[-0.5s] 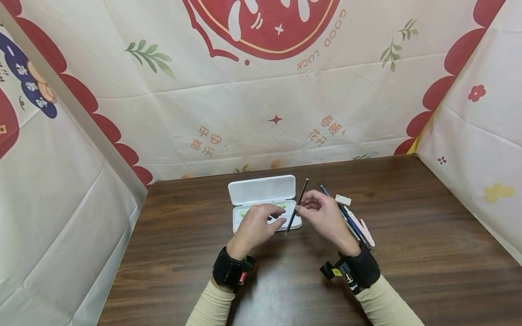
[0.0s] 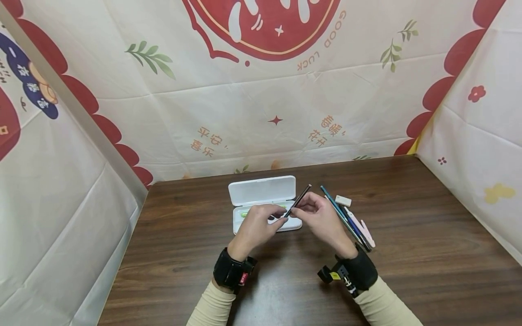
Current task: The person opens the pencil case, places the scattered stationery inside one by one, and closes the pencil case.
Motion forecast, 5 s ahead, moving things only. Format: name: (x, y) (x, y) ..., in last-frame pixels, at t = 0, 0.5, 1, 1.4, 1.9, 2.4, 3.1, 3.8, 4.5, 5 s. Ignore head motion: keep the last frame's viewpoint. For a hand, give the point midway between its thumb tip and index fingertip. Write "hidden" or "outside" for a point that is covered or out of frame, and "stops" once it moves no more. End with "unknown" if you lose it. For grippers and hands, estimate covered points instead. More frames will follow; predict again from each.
black pencil: (294, 205) (293, 205) (290, 203) (284, 202) (274, 199) (268, 197) (266, 202) (272, 204) stops
left hand: (295, 216) (296, 215) (292, 212) (287, 209) (279, 204) (272, 203) (270, 207) (270, 210) stops
right hand: (302, 208) (301, 207) (301, 208) (301, 207) (302, 207) (304, 207) (307, 205) (307, 205) (311, 204) (312, 203)

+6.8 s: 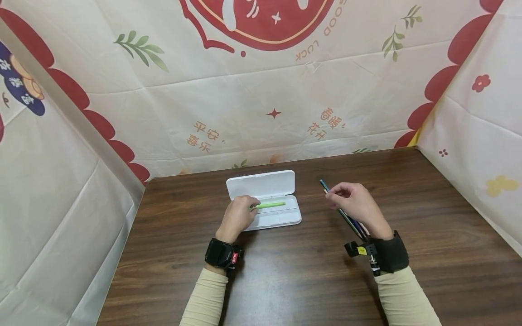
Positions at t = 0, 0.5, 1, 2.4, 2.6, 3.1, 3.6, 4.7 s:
gray-green pencil with eraser tip: (346, 218) (346, 218) (345, 218) (327, 221) (325, 222) (323, 222) (319, 219) (314, 209)
right hand: (336, 196) (341, 201) (348, 207) (332, 217) (332, 218) (331, 218) (326, 215) (323, 208)

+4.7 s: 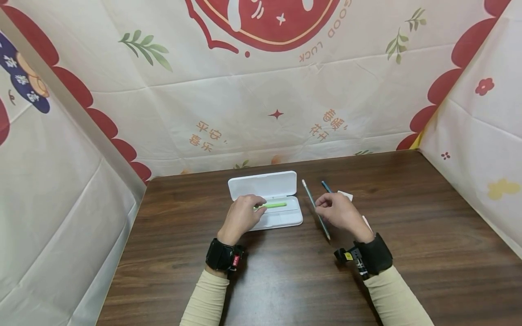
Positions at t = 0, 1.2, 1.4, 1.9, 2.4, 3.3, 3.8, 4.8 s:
gray-green pencil with eraser tip: (316, 210) (313, 203) (311, 203) (307, 201) (302, 202) (297, 204) stops
left hand: (274, 206) (277, 205) (280, 206) (285, 207) (290, 209) (296, 212) stops
right hand: (325, 209) (321, 201) (321, 201) (316, 202) (311, 205) (305, 208) (301, 209) (300, 206)

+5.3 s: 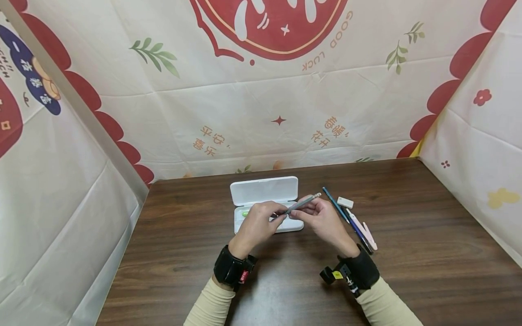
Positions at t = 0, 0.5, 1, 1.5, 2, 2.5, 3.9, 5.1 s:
gray-green pencil with eraser tip: (295, 206) (293, 205) (290, 205) (282, 201) (275, 199) (271, 200) (272, 207) (273, 209)
left hand: (296, 214) (292, 212) (291, 211) (284, 207) (278, 205) (274, 205) (272, 212) (270, 214)
right hand: (302, 209) (303, 211) (305, 210) (307, 209) (309, 213) (314, 210) (325, 210) (324, 210)

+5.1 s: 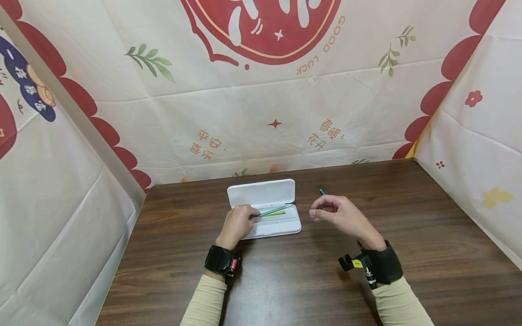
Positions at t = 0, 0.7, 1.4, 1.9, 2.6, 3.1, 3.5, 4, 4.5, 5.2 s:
teal pencil: (322, 192) (322, 192) (322, 192) (322, 192) (322, 192) (322, 192) (322, 192) (322, 192) (322, 192) (333, 215)
right hand: (321, 212) (320, 213) (323, 211) (325, 211) (333, 208) (341, 205) (348, 204) (350, 210) (353, 217) (349, 224)

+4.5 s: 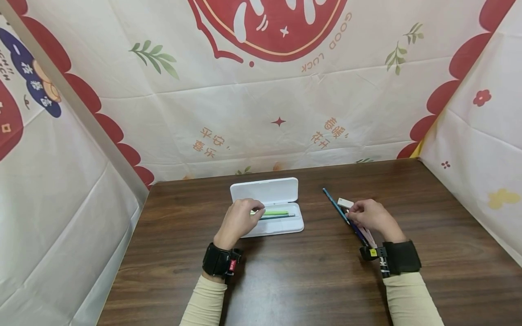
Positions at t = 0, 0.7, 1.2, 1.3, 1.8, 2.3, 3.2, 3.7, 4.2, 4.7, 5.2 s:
blue and black pen: (356, 231) (348, 232) (340, 232) (338, 233) (337, 233) (336, 229) (319, 215) (313, 214) (306, 214) (304, 214) (302, 212)
teal pencil: (340, 213) (337, 215) (329, 216) (327, 216) (325, 215) (322, 205) (322, 205) hidden hidden hidden hidden
right hand: (356, 216) (352, 223) (346, 226) (344, 226) (342, 227) (342, 222) (328, 207) (321, 207) (316, 209) stops

